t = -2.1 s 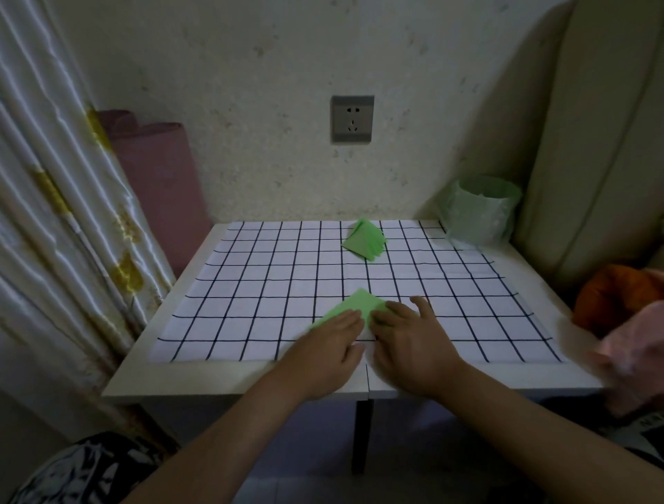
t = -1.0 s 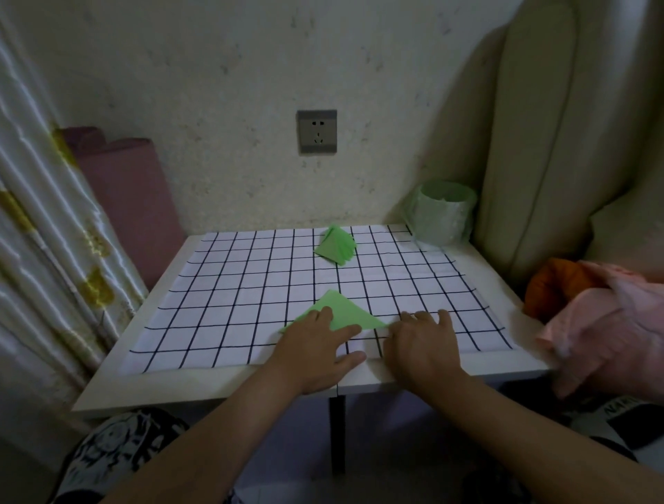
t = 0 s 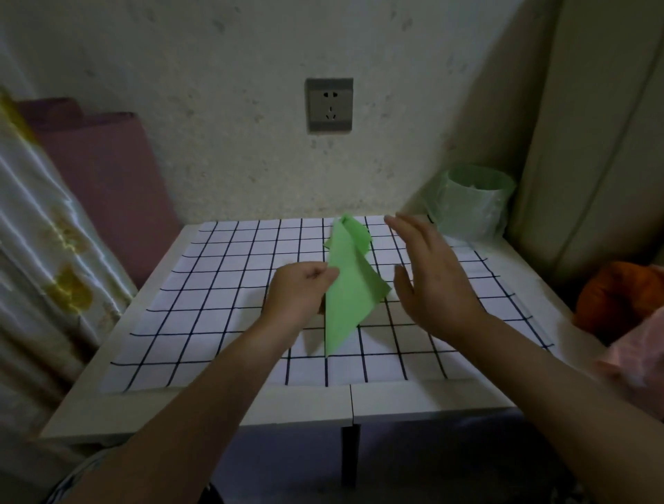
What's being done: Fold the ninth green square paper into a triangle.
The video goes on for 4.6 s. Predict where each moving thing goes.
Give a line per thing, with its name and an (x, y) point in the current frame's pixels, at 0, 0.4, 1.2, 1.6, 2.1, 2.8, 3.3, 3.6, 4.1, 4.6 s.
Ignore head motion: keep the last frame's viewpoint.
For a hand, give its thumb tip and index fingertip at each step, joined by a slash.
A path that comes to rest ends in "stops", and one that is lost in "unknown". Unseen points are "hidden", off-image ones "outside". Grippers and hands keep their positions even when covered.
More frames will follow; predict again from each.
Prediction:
green folded paper: (351, 286) (340, 278) (351, 282) (355, 292) (361, 307) (349, 324) (355, 330) (353, 328) (363, 326) (367, 323)
left hand: (333, 269)/(340, 272) (331, 279)/(336, 274) (339, 279)/(347, 269) (332, 275)/(341, 258) (327, 298)/(335, 282) (325, 310)/(331, 307) (353, 328)/(353, 322) (352, 328)/(349, 328) (354, 331)/(359, 333) (347, 347)/(354, 348)
right hand: (400, 269)/(388, 224) (354, 302)/(355, 294) (364, 277)/(367, 269) (368, 286)/(368, 287) (371, 297)/(368, 298) (356, 310)/(358, 312) (356, 314)/(359, 316) (367, 327)/(356, 332) (390, 359)/(369, 341) (392, 355)/(375, 345)

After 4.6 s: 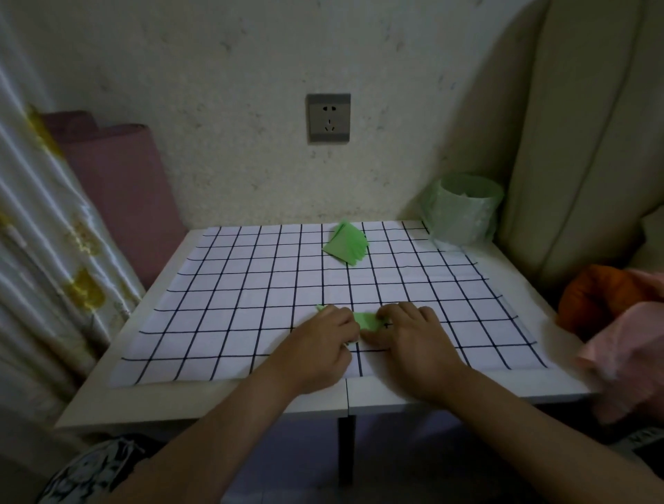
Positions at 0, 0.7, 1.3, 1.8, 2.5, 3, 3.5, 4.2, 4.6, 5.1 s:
green folded paper: (362, 322) (363, 320) (356, 324) (353, 324) (356, 326) (348, 282) (353, 277) (369, 282) (370, 287) (368, 288)
left hand: (343, 344)/(350, 345) (375, 353)/(383, 324) (350, 357)/(362, 339) (342, 355)/(352, 347) (363, 340)/(359, 324) (330, 279)/(335, 276) (336, 283)/(346, 281) (357, 295)/(357, 274) (352, 291)/(357, 280) (354, 291)/(358, 280)
right hand: (386, 352)/(369, 344) (393, 343)/(395, 328) (384, 335)/(376, 319) (385, 333)/(378, 334) (386, 328)/(382, 329) (395, 271)/(372, 247) (362, 292)/(356, 288) (373, 279)/(379, 259) (374, 281)/(371, 274) (375, 280)/(372, 273)

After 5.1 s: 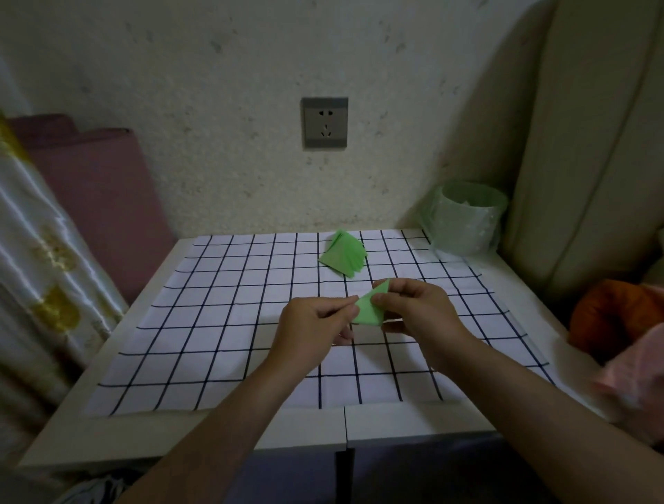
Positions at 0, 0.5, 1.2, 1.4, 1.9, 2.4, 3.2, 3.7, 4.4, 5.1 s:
green folded paper: (368, 307) (363, 311) (360, 304) (360, 313) (364, 318) (369, 350) (342, 326) (344, 328) (344, 337) (349, 336)
left hand: (353, 309)/(357, 297) (349, 309)/(353, 296) (341, 297)/(342, 300) (343, 304)/(342, 308) (352, 303)/(356, 306) (362, 332)/(361, 335) (334, 308)/(336, 318) (346, 357)/(353, 347) (330, 348)/(334, 345) (347, 358)/(354, 341)
right hand: (375, 297)/(372, 290) (377, 295)/(373, 292) (380, 288)/(375, 288) (378, 295)/(372, 292) (365, 305)/(362, 307) (354, 312)/(361, 325) (363, 313)/(363, 314) (360, 351)/(355, 353) (364, 366)/(361, 366) (359, 360)/(357, 358)

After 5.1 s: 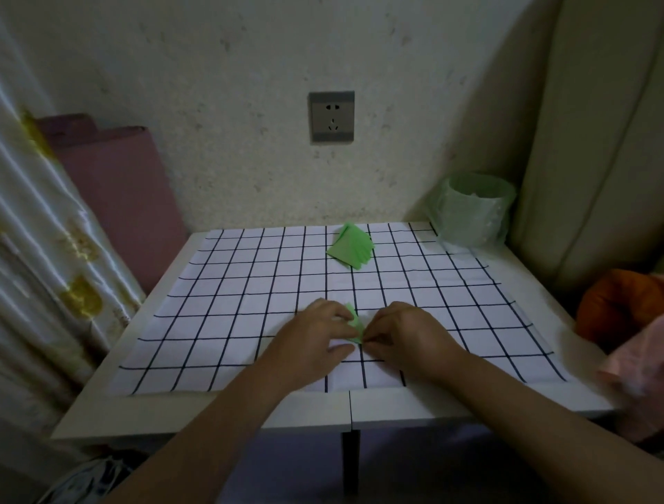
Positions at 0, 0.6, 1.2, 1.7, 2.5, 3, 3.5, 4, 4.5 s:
green folded paper: (355, 324) (355, 322) (346, 320) (338, 317) (349, 318) (343, 292) (346, 310) (348, 310) (358, 339)
left hand: (352, 345)/(359, 329) (354, 306)/(356, 310) (339, 303)/(342, 310) (335, 297)/(339, 308) (318, 307)/(321, 315) (335, 280)/(344, 298) (343, 304)/(344, 305) (342, 320)/(338, 323) (347, 338)/(353, 335)
right hand: (364, 348)/(362, 345) (367, 308)/(366, 313) (372, 314)/(373, 323) (360, 298)/(357, 302) (374, 299)/(374, 314) (358, 302)/(361, 303) (357, 306)/(353, 299) (362, 319)/(362, 312) (371, 318)/(359, 318)

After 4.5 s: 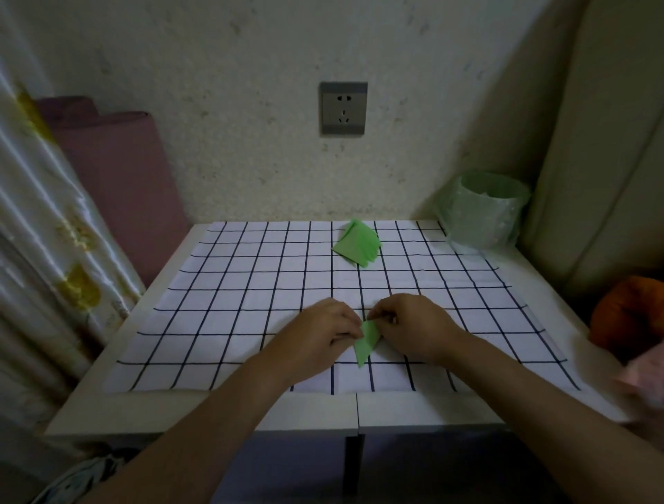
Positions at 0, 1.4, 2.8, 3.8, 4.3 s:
green folded paper: (365, 340) (372, 336) (357, 292) (350, 250) (351, 248)
left hand: (354, 339)/(360, 335) (369, 362)/(379, 346) (348, 294)/(351, 284) (339, 251)/(338, 241) (338, 252)/(338, 245)
right hand: (379, 318)/(366, 318) (395, 342)/(380, 337) (372, 299)/(367, 298) (358, 261)/(370, 259) (364, 257)/(373, 258)

